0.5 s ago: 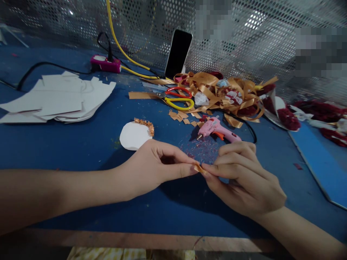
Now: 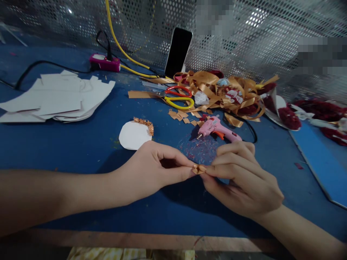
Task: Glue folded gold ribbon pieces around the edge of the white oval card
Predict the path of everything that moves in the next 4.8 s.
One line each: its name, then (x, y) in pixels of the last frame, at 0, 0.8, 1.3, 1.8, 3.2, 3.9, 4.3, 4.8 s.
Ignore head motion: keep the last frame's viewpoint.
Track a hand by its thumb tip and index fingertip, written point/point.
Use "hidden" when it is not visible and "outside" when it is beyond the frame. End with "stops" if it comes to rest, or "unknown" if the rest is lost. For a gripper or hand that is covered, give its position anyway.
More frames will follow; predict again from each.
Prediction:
folded gold ribbon piece: (198, 170) (199, 186) (201, 173) (194, 164) (200, 166) (165, 123) (172, 135) (182, 150)
white oval card with gold trim: (135, 134) (135, 134) (135, 134) (135, 134) (135, 134) (135, 134) (147, 141) (174, 162)
left hand: (198, 173)/(199, 171) (199, 189)/(198, 187) (200, 178)/(196, 177) (193, 168)/(192, 170) (195, 170)/(199, 168) (162, 124)/(159, 128) (134, 125)/(135, 134) (180, 150)/(176, 154)
right hand: (201, 165)/(207, 176) (206, 181)/(202, 181) (203, 172)/(208, 179) (222, 164)/(210, 157) (202, 172)/(209, 178) (233, 154)/(222, 152) (242, 150)/(231, 147) (220, 119)/(210, 110)

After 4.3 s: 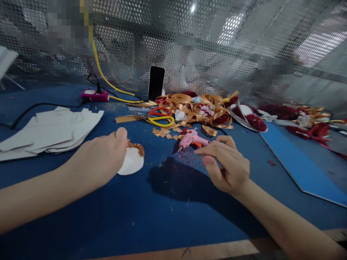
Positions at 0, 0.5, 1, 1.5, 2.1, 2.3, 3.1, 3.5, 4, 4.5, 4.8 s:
folded gold ribbon piece: (151, 151) (160, 163) (145, 136) (150, 142) (148, 140) (147, 144) (144, 146) (144, 145) (145, 145) (145, 144) (148, 148)
white oval card with gold trim: (130, 160) (152, 174) (146, 172) stops
red and yellow scissors: (153, 117) (153, 117) (151, 117) (190, 106) (188, 153) (185, 156) (184, 159) (186, 160) (185, 157) (186, 156) (183, 160)
left hand: (119, 147)/(120, 154) (158, 163)/(157, 167) (145, 135)/(144, 146) (151, 143)/(147, 150) (146, 148)/(141, 155) (148, 152)/(139, 158) (146, 151)/(133, 161) (143, 158)/(131, 163) (146, 151)/(137, 159) (149, 146)/(146, 150) (151, 152)/(151, 155)
right hand: (205, 156)/(195, 155) (189, 133)/(181, 126) (154, 120)/(154, 114) (183, 109)/(194, 109) (178, 162)/(192, 144) (174, 166)/(190, 149) (173, 171)/(191, 151) (179, 168)/(193, 154) (175, 170)/(191, 152) (174, 170)/(191, 149) (171, 176)/(186, 157)

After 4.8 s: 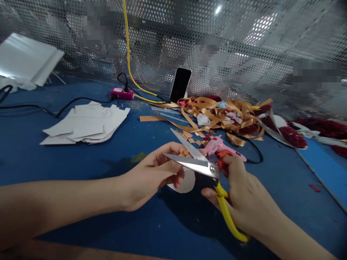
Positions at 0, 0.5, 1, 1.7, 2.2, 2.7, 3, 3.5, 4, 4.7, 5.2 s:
folded gold ribbon piece: (185, 153) (187, 157) (189, 163) (194, 171) (199, 195) (172, 142) hidden hidden hidden hidden hidden
white oval card with gold trim: (183, 180) (183, 180) (183, 180) (183, 180) (183, 180) (183, 180) (183, 180) (192, 182) stops
red and yellow scissors: (215, 170) (214, 174) (215, 174) (207, 124) (176, 119) stops
pink hot glue gun: (219, 147) (219, 147) (219, 147) (219, 147) (219, 147) (219, 147) (219, 147) (218, 146) (211, 148) stops
left hand: (192, 159)/(186, 161) (195, 162)/(186, 163) (198, 163)/(186, 167) (198, 175)/(189, 180) (203, 193)/(193, 199) (171, 147)/(170, 150) (173, 157)/(170, 162) (169, 204)/(182, 206) unknown
right hand: (201, 186)/(217, 168) (204, 186)/(218, 172) (202, 187)/(220, 174) (205, 133)/(214, 126) (181, 123)/(175, 115) (223, 147)/(235, 151) (221, 154)/(224, 154) (218, 156)/(228, 157) (213, 158)/(218, 157) (216, 157)/(217, 154) (220, 155)/(217, 150)

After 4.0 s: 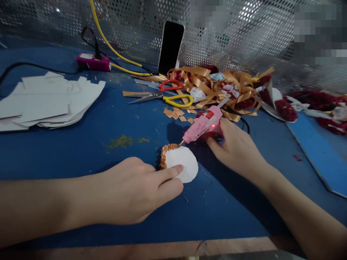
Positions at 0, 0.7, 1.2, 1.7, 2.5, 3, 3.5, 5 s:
folded gold ribbon piece: hidden hidden hidden hidden (182, 162) (188, 153) (181, 146) (180, 145)
pink hot glue gun: (205, 125) (205, 124) (206, 124) (210, 121) (221, 126) stops
right hand: (206, 136)/(212, 134) (210, 134)/(211, 131) (214, 132)/(212, 127) (225, 130)/(220, 108) (191, 161)/(188, 161) (195, 151)/(190, 152) (189, 147)/(183, 148) (186, 147)/(180, 148)

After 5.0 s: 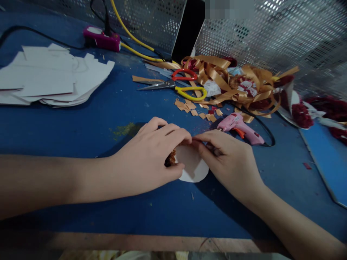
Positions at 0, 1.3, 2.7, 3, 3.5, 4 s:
left hand: (178, 160)/(187, 146) (184, 139)/(184, 140) (185, 139)/(186, 142) (186, 139)/(185, 142) (187, 138)/(185, 140) (182, 125)/(185, 134)
right hand: (198, 143)/(191, 144) (199, 142)/(192, 143) (199, 142)/(192, 144) (201, 142)/(193, 140) (204, 145)/(199, 144) (201, 145)/(193, 141)

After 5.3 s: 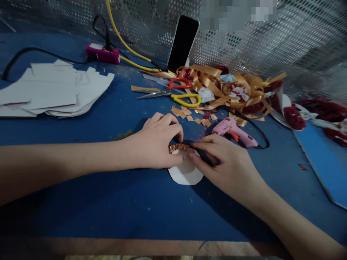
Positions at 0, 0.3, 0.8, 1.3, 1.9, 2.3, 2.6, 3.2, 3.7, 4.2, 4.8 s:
folded gold ribbon piece: (187, 147) (193, 150) (210, 154) (207, 151) (203, 146) (204, 146) (205, 145) (206, 147) (206, 147) (204, 148) (202, 149)
white oval card with gold trim: (185, 165) (188, 168) (201, 160) (197, 163) (191, 164) (191, 162) (191, 158) (194, 159) (194, 160) (190, 164) (189, 165)
left hand: (179, 155)/(178, 144) (184, 153)/(181, 149) (190, 156)/(195, 158) (191, 158)/(193, 159) (189, 154)/(190, 156) (189, 152)/(188, 156) (190, 151)/(193, 153) (191, 153)/(194, 155) (191, 151)/(193, 153) (191, 154)/(188, 156) (190, 155)/(185, 160)
right hand: (195, 152)/(190, 146) (198, 152)/(198, 153) (214, 157)/(211, 154) (214, 152)/(209, 145) (209, 150)/(208, 150) (213, 151)/(211, 146) (212, 151)/(211, 146) (211, 152)/(213, 148) (219, 148)/(214, 145) (208, 150)/(202, 146) (210, 150)/(207, 154)

